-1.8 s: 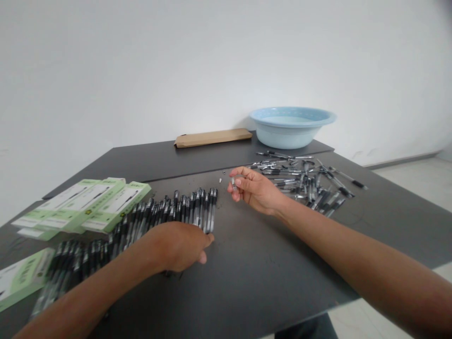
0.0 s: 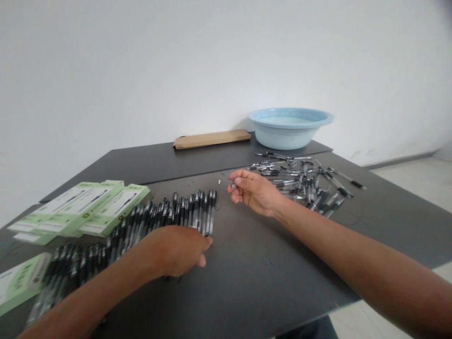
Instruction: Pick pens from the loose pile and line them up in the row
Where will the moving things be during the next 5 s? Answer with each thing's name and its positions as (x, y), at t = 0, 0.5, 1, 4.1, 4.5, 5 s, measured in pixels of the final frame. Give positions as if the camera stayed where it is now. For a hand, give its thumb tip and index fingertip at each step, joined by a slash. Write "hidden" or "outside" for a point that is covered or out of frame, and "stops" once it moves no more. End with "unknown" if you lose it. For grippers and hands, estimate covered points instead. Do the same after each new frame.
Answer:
small silver pen tip: (233, 185) (231, 187) (226, 193) hidden hidden hidden
left hand: (198, 262)/(209, 247) (197, 259)/(208, 245) (199, 239)/(205, 209) (200, 245)/(200, 245) (194, 235)/(204, 210) (203, 243)/(207, 240)
right hand: (234, 182)/(233, 179) (231, 187)/(230, 181) (226, 195)/(228, 190) (199, 229)/(206, 236) (215, 218)/(212, 218) (199, 228)/(206, 240)

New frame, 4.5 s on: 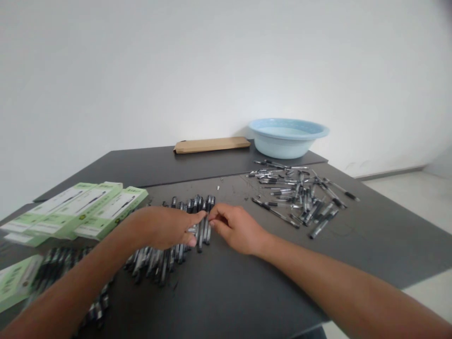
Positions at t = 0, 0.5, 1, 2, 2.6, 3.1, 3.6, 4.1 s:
small silver pen tip: hidden hidden (210, 217) (212, 217) (225, 205) (228, 197) (228, 211) (230, 209)
left hand: (191, 242)/(202, 216) (199, 250)/(204, 247) (196, 247)/(203, 229) (195, 251)/(206, 211) (193, 256)/(207, 220) (196, 261)/(213, 231) (195, 265)/(213, 236) (195, 262)/(209, 240)
right hand: (213, 225)/(210, 225) (197, 235)/(203, 247) (206, 221)/(209, 221) (206, 223)/(207, 220) (226, 204)/(227, 201) (229, 205)/(228, 204) (230, 213)/(227, 210) (234, 209)/(230, 209)

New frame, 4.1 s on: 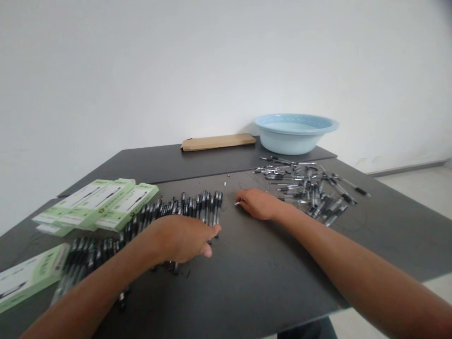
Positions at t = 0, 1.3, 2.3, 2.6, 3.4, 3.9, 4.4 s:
small silver pen tip: (237, 203) (236, 202) (236, 203) (238, 202) (237, 183) (241, 186) (246, 189)
left hand: (207, 251)/(218, 232) (206, 255)/(218, 240) (206, 258)/(216, 248) (202, 257)/(214, 253) (204, 258)/(213, 256) (204, 259)/(213, 258) (202, 260)/(213, 264)
right hand: (242, 204)/(238, 203) (239, 205)/(238, 203) (238, 205)/(238, 204) (240, 202)/(237, 202) (240, 191)/(239, 190) (237, 200)/(237, 197) (248, 185)/(244, 190)

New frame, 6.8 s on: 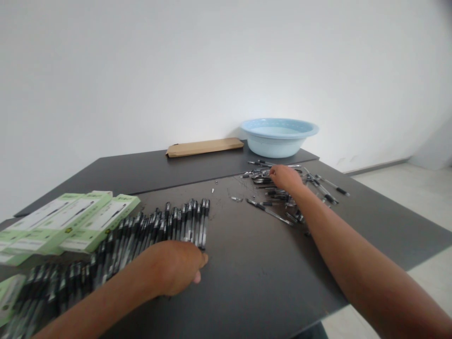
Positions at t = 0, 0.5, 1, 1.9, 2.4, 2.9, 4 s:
clear pen with black grip: hidden hidden hidden (267, 159) (213, 210) (205, 216) (197, 218)
left hand: (188, 278)/(199, 271) (190, 277)/(201, 270) (189, 280)/(198, 274) (190, 276)/(203, 265) (205, 247)/(207, 210) (202, 236)/(205, 204) (193, 238)/(198, 207)
right hand: (273, 175)/(271, 177) (270, 178)/(267, 179) (271, 179)/(268, 180) (267, 158)/(266, 153) (213, 211)/(219, 204) (206, 223)/(211, 213) (211, 215)/(216, 220)

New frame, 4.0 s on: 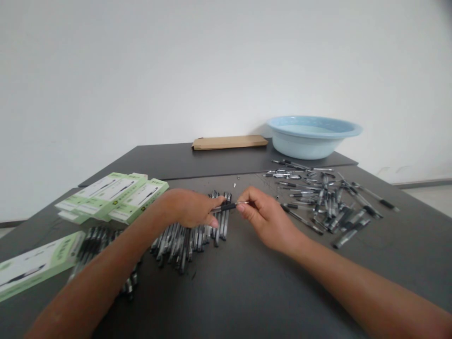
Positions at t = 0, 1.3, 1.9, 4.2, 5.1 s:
clear pen with black grip: (222, 207) (221, 210) (222, 209) (207, 203) (205, 200)
left hand: (217, 225)/(222, 197) (214, 226)/(220, 211) (213, 227)/(219, 212) (201, 219)/(194, 226) (198, 215)/(192, 222)

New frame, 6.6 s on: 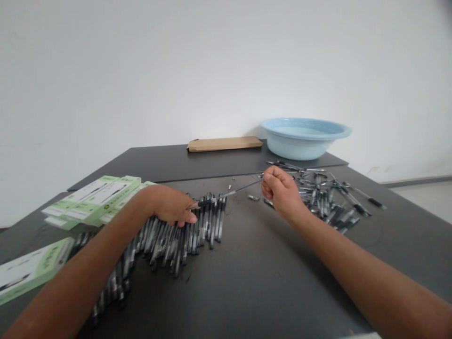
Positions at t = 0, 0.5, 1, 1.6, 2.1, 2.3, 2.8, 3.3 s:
thin ink refill: (244, 187) (245, 189) (244, 189) (238, 191) (237, 194) stops
right hand: (265, 176)/(268, 183) (266, 176)/(270, 184) (261, 178)/(267, 189) (255, 185)/(258, 189) (252, 187)/(257, 195) (251, 188)/(255, 195) (253, 187)/(253, 191) (260, 191)/(260, 185)

